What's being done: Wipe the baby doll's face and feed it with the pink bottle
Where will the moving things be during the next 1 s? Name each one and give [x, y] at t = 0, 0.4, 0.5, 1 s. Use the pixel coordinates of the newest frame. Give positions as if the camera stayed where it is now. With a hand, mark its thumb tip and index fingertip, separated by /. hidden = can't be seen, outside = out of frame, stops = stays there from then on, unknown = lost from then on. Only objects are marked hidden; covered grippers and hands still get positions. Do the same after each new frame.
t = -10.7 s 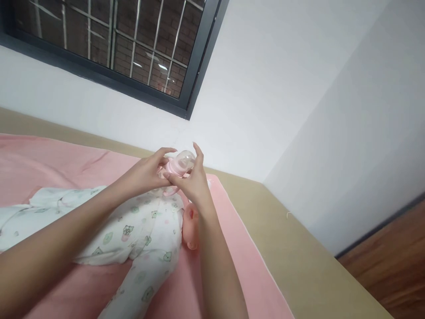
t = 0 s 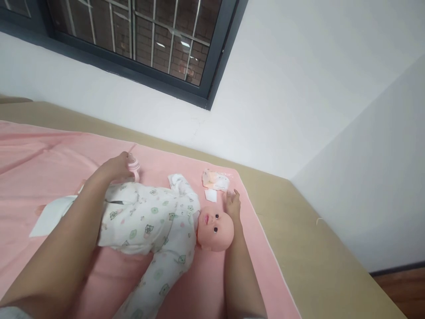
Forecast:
right hand: [229, 192]/[235, 190] [231, 191]/[235, 190] [232, 191]/[235, 190] [239, 192]/[238, 190]

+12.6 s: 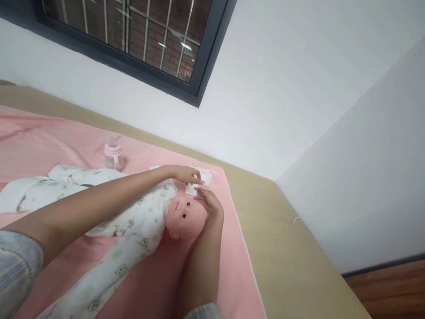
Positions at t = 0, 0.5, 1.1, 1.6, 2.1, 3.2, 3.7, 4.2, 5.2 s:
small white wipe: [191, 189] [189, 177] [169, 197] [171, 201] [170, 197] [174, 193] [176, 198] [173, 192] [170, 197]
left hand: [205, 187]/[199, 184] [194, 186]/[195, 172] [170, 203]/[169, 204] [169, 205]/[164, 206] [169, 202]/[163, 203] [175, 197]/[178, 200] [177, 202]/[176, 206] [176, 197]/[176, 199] [170, 200]/[173, 205]
right hand: [199, 186]/[196, 188] [211, 185]/[197, 182] [208, 182]/[202, 175] [204, 182]/[200, 176] [199, 184]/[197, 179] stops

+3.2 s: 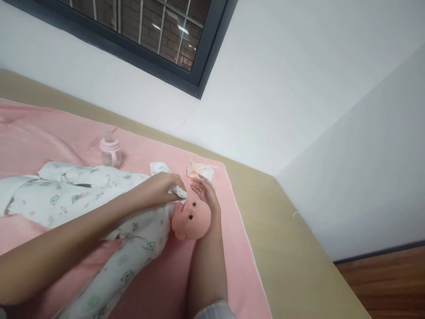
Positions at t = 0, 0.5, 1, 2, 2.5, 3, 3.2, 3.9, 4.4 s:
small white wipe: [179, 193] [182, 198] [179, 192] [175, 197] [179, 194] [181, 200] [182, 200] [179, 182] [191, 173]
left hand: [181, 198]/[184, 200] [183, 203]/[182, 206] [182, 197]/[181, 199] [176, 201]/[179, 205] [177, 196]/[184, 200] [182, 206]/[185, 209] [183, 203]/[186, 206] [183, 192]/[185, 172] [168, 157]/[163, 143]
right hand: [202, 181]/[199, 177] [201, 181]/[199, 177] [201, 181]/[199, 177] [202, 181]/[199, 177] [201, 181]/[199, 176] [201, 181]/[199, 177] [201, 181]/[199, 177] [197, 191]/[187, 191] [203, 177]/[197, 177]

